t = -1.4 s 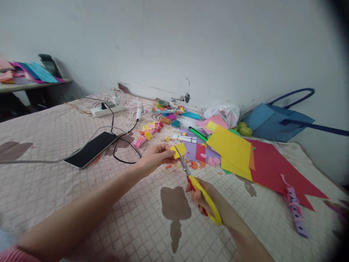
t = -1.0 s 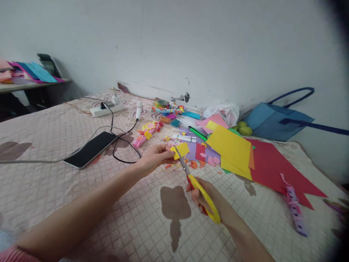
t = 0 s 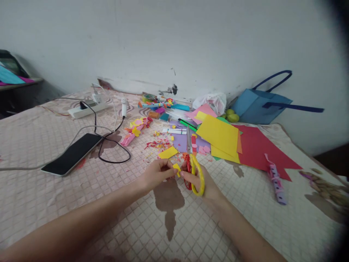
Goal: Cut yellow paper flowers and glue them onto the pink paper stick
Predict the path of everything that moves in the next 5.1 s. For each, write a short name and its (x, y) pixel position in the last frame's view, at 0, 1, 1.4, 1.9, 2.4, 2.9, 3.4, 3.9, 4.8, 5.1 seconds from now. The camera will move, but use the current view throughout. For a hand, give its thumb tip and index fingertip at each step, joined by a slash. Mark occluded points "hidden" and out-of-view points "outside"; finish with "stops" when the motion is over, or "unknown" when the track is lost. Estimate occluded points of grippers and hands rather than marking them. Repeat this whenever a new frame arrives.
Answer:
scissors with red and yellow handles: (191, 162) (201, 159) (203, 160) stops
narrow yellow paper strip: (177, 169) (174, 179) (172, 177) (175, 172) (175, 169) (176, 172) (174, 175) stops
left hand: (181, 170)/(174, 173) (171, 177)/(168, 180) (170, 174)/(165, 178) (174, 172)/(169, 177) (164, 155)/(156, 163) (175, 171)/(172, 174) (161, 146)/(155, 155) (174, 160)/(171, 166) (166, 159)/(167, 160) (162, 156)/(159, 156)
right hand: (179, 172)/(184, 169) (203, 161)/(206, 158) (206, 156)/(208, 154) (175, 173)/(178, 177) (178, 170)/(181, 173) (178, 170)/(180, 173) (178, 172)/(180, 176) (181, 168)/(179, 169) (183, 168)/(183, 171) (180, 171)/(179, 171)

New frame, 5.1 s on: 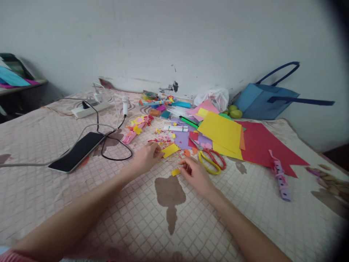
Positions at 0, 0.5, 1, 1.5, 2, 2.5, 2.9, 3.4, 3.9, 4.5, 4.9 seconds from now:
yellow paper rectangle: (170, 151) (169, 151) (171, 150) (182, 157) (173, 168) (172, 163) (174, 159) (177, 155) (181, 152) (180, 157) (183, 159)
left hand: (163, 153)/(160, 153) (165, 156)/(162, 151) (163, 152)/(161, 153) (176, 158)/(170, 160) (178, 163)/(175, 166) (173, 156)/(171, 146) (177, 162)/(173, 149) (177, 165)/(172, 149) (180, 170)/(178, 162) (178, 171)/(180, 164) (180, 166)/(175, 167)
right hand: (181, 167)/(180, 167) (180, 168)/(179, 168) (180, 166)/(179, 166) (187, 156)/(187, 159) (182, 166)/(181, 159) (184, 167)/(177, 162) (185, 167)/(179, 164) (185, 166)/(180, 163) (186, 165)/(183, 164) (190, 159)/(186, 156) (191, 158)/(193, 154)

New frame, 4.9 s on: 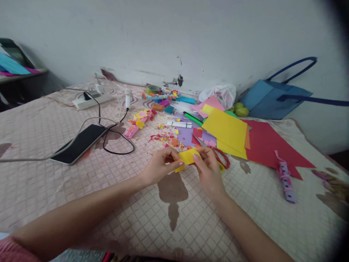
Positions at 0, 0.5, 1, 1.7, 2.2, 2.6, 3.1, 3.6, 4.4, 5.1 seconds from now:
yellow paper rectangle: (189, 156) (187, 160) (186, 162) (188, 156) (182, 162) (182, 161) (181, 160) (181, 160) (180, 161) (186, 161)
left hand: (185, 163)/(178, 163) (184, 164)/(178, 157) (181, 156)/(181, 154) (182, 162)/(183, 163) (185, 163)/(181, 162) (185, 162)/(180, 152) (186, 165)/(179, 168) (186, 168)/(181, 170) (187, 172)/(185, 173) (183, 161)/(179, 167)
right hand: (196, 155)/(198, 151) (186, 160)/(187, 159) (188, 159)/(187, 158) (193, 156)/(191, 158) (190, 158)/(185, 167) (187, 160)/(185, 166) (188, 158)/(186, 165) (189, 157)/(187, 164) (187, 160)/(188, 166) (192, 158)/(193, 164)

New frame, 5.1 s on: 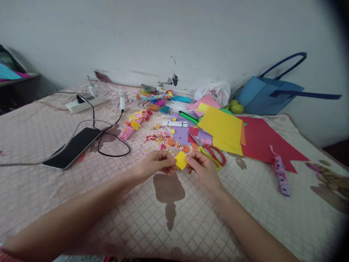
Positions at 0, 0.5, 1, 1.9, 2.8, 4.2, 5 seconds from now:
scissors with red and yellow handles: (206, 151) (206, 151) (206, 151) (202, 141) (189, 156) (176, 174) (176, 174)
yellow paper rectangle: (181, 160) (180, 156) (174, 163) (171, 146) (177, 158) (156, 130) (156, 130)
left hand: (178, 160)/(175, 166) (178, 160)/(173, 165) (177, 160)/(172, 162) (168, 148)/(166, 149) (177, 158)/(171, 160) (154, 134)/(154, 135) (154, 134)/(154, 135)
right hand: (187, 157)/(188, 163) (177, 164)/(181, 170) (179, 165)/(183, 172) (196, 152)/(198, 150) (178, 164)/(185, 156) (187, 170)/(162, 182) (187, 170)/(163, 181)

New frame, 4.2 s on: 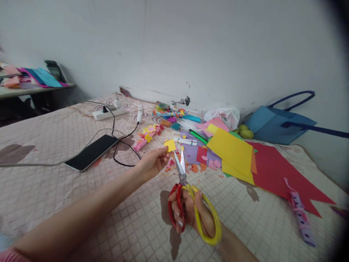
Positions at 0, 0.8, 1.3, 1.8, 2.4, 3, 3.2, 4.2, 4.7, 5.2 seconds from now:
scissors with red and yellow handles: (187, 194) (187, 194) (188, 193) (191, 190) (191, 190) (191, 191) (192, 190) (207, 175) (216, 169) (212, 175)
yellow paper rectangle: (170, 146) (170, 146) (172, 147) (178, 154) (178, 155) (178, 155) (178, 156) (188, 185) (186, 172) (193, 183)
left hand: (167, 149)/(168, 150) (167, 149)/(167, 150) (169, 150)/(169, 152) (178, 158)/(173, 160) (177, 159)/(173, 161) (177, 158)/(172, 160) (178, 158)/(172, 160) (191, 185)/(182, 183) (186, 173)/(181, 173) (187, 184)/(194, 181)
right hand: (198, 191)/(171, 200) (198, 191)/(172, 199) (198, 191)/(173, 199) (203, 186)/(180, 198) (203, 184)/(183, 202) (203, 185)/(184, 203) (202, 183)/(185, 202) (192, 181)/(199, 179) (203, 172)/(208, 173) (196, 180)/(201, 179)

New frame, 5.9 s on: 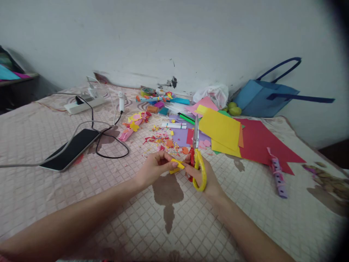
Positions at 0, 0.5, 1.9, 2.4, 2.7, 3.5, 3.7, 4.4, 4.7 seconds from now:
left hand: (179, 165)/(174, 164) (178, 163)/(172, 157) (177, 159)/(174, 158) (174, 167)/(171, 160) (167, 171)/(180, 171) (177, 165)/(172, 164) (178, 166)/(171, 164) (180, 166)/(175, 169) (180, 166)/(174, 169)

